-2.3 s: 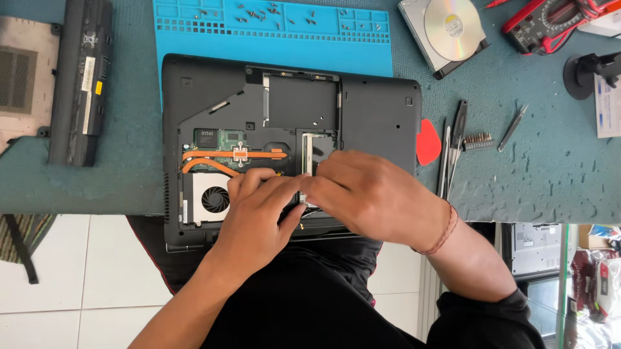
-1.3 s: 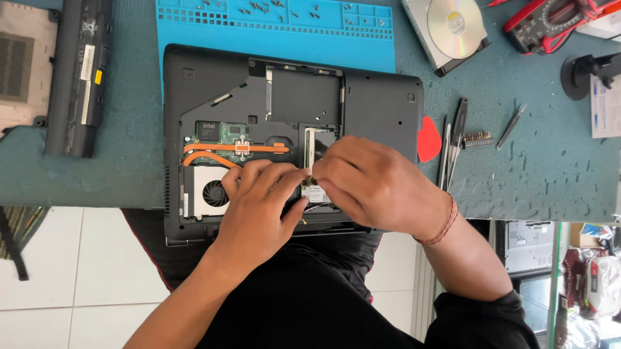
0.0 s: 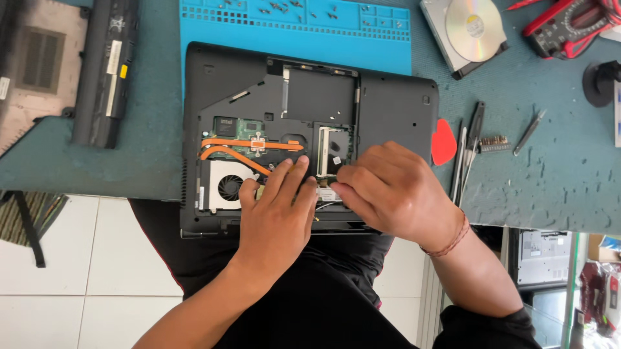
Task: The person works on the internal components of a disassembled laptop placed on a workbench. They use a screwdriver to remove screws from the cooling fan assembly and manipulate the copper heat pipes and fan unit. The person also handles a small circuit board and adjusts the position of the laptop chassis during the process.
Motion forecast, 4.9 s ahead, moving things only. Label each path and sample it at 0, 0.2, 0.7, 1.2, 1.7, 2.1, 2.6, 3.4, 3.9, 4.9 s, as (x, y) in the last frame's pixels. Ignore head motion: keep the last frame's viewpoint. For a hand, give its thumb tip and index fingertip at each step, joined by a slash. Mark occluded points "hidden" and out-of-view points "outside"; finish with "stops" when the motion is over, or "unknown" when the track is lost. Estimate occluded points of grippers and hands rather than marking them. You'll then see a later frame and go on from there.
black screwdriver with brass collar: (335, 180) (325, 180) (325, 178) (329, 179) (329, 181) (333, 179) (360, 165) (352, 183) (342, 199) (320, 206)
left hand: (312, 191)/(311, 186) (311, 194)/(310, 185) (308, 197)/(309, 202) (313, 194)/(310, 183) (312, 195)/(310, 186) (312, 196)/(310, 186) (314, 198)/(311, 177) (322, 194)/(327, 192) (319, 208)/(318, 195) (325, 220)/(320, 190)
right hand: (334, 185)/(344, 182) (337, 181)/(336, 181) (335, 176)/(338, 177) (346, 181)/(338, 181) (348, 180)/(337, 181) (340, 187)/(339, 177) (369, 147)/(384, 150) (364, 166)/(370, 169) (346, 190)/(358, 193) (327, 203)/(335, 213)

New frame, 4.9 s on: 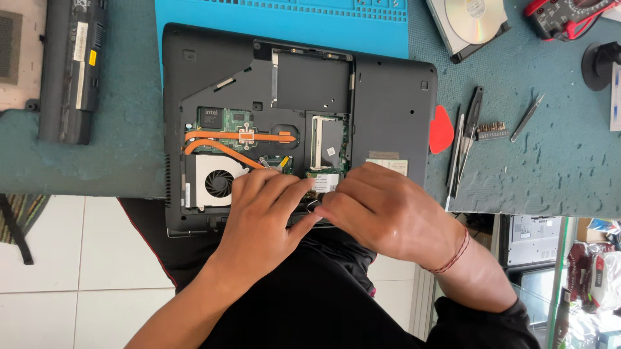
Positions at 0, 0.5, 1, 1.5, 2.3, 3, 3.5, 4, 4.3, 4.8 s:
black screwdriver with brass collar: (315, 202) (325, 196) (326, 199) (323, 195) (319, 191) (320, 195) stops
left hand: (321, 213)/(314, 182) (321, 213)/(317, 181) (312, 214)/(305, 179) (312, 213)/(303, 198) (325, 232)/(308, 215) (322, 230)/(302, 202) (326, 242)/(305, 204) (333, 250)/(305, 205) stops
right hand: (322, 198)/(331, 208) (325, 199)/(327, 216) (327, 203)/(330, 192) (334, 197)/(329, 187) (326, 190)/(332, 185) (330, 209)/(326, 195) (323, 209)/(340, 190) (324, 203)/(345, 190) (337, 199)/(330, 200) (321, 211)/(335, 194)

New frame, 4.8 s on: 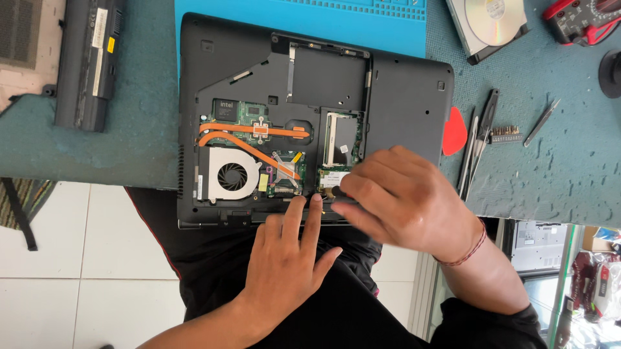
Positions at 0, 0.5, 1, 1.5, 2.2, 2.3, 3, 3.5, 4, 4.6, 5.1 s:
black screwdriver with brass collar: (338, 192) (340, 191) (342, 191) (340, 191) (379, 176) (378, 179) (366, 191) (374, 195) (393, 164) (372, 190) (405, 166)
small wireless card with white label: (332, 179) (332, 179) (332, 179) (332, 179) (332, 179) (332, 179) (332, 179) (332, 179) (332, 179) (336, 185) (313, 157)
left hand: (340, 247)/(316, 199) (341, 245)/(317, 198) (340, 243)/(318, 199) (340, 243)/(318, 198) (333, 229)/(319, 195) (333, 218)/(325, 195) (335, 201)/(333, 203) (340, 210)/(333, 190) (326, 197)/(331, 174) (325, 192)/(332, 181) (296, 172)/(303, 145)
right hand: (336, 206)/(350, 190) (341, 205)/(353, 190) (345, 195)/(358, 191) (352, 190)/(355, 189) (395, 156)/(408, 156) (397, 158)/(408, 160) (383, 178)/(396, 180) (393, 186)/(409, 189) (406, 171)/(417, 185) (351, 193)/(352, 174) (369, 170)/(372, 156)

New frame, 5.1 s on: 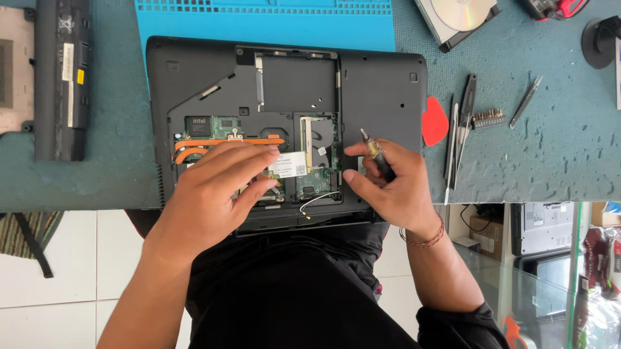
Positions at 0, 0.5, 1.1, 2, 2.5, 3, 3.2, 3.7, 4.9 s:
black screwdriver with brass collar: (382, 163) (316, 165) (274, 115) outside outside (200, 25) (196, 10) outside outside
small wireless card with white label: (287, 165) (288, 167) (245, 131) outside outside stops
left hand: (273, 181)/(275, 154) (268, 177)/(277, 154) (228, 148)/(231, 129) outside (141, 12)/outside (160, 25)/(160, 34) (150, 11)/(157, 21) outside outside/(150, 0)
right hand: (348, 171)/(350, 156) (290, 195)/(297, 145) (251, 148)/(244, 117) outside (173, 1)/outside (189, 35)/(191, 26) (185, 21)/(185, 10) outside outside

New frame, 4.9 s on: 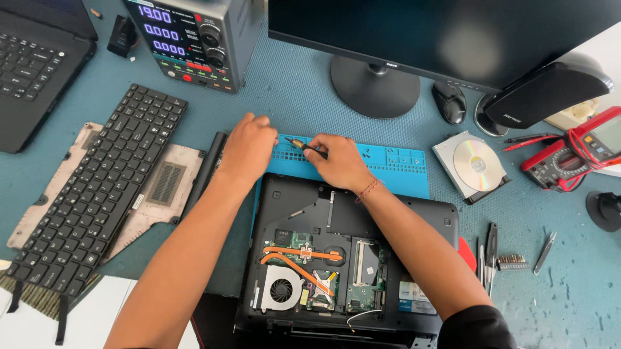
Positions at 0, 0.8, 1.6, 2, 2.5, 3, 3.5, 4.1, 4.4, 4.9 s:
black screwdriver with brass collar: (312, 149) (380, 200) (479, 287) (459, 285) (455, 286) (472, 287) (467, 286) (463, 282) stops
thin white antenna wire: (360, 314) (360, 314) (360, 314) (360, 314) (360, 314) (360, 314) (367, 313) (367, 302) (368, 308) (363, 299)
left hand: (285, 143)/(264, 147) (252, 214)/(255, 217) (252, 303)/(247, 271) (263, 297)/(251, 262) (287, 293)/(266, 254) (330, 317)/(321, 298) (353, 314)/(349, 317) (354, 297)/(353, 301) (354, 306)/(352, 310) (341, 290)/(349, 290)
right hand: (310, 153)/(309, 151) (379, 202)/(372, 209) (475, 296)/(474, 292) (455, 287)/(459, 287) (450, 286)/(456, 284) (469, 293)/(471, 286) (465, 291)/(465, 284) (463, 290)/(463, 281) stops

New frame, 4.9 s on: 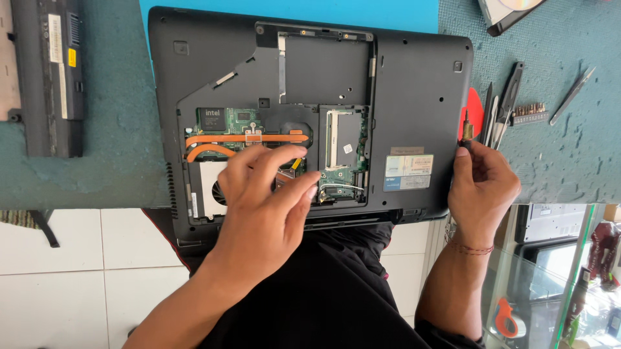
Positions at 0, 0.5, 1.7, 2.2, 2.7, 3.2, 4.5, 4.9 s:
black screwdriver with brass collar: (466, 144) (471, 141) (319, 253) (286, 257) (283, 245) (277, 234) (278, 221) (279, 216)
left hand: (306, 182)/(317, 180) (180, 186)/(174, 164) (243, 221)/(226, 188) (134, 276)/(197, 173) (145, 259)/(192, 163) (116, 276)/(198, 170) (206, 222)/(184, 163) (235, 199)/(191, 158)
right hand: (465, 152)/(465, 141) (467, 149)/(469, 141) (292, 254)/(289, 206) (268, 260)/(253, 205) (265, 250)/(254, 194) (261, 239)/(250, 180) (262, 233)/(254, 173) (261, 230)/(254, 169)

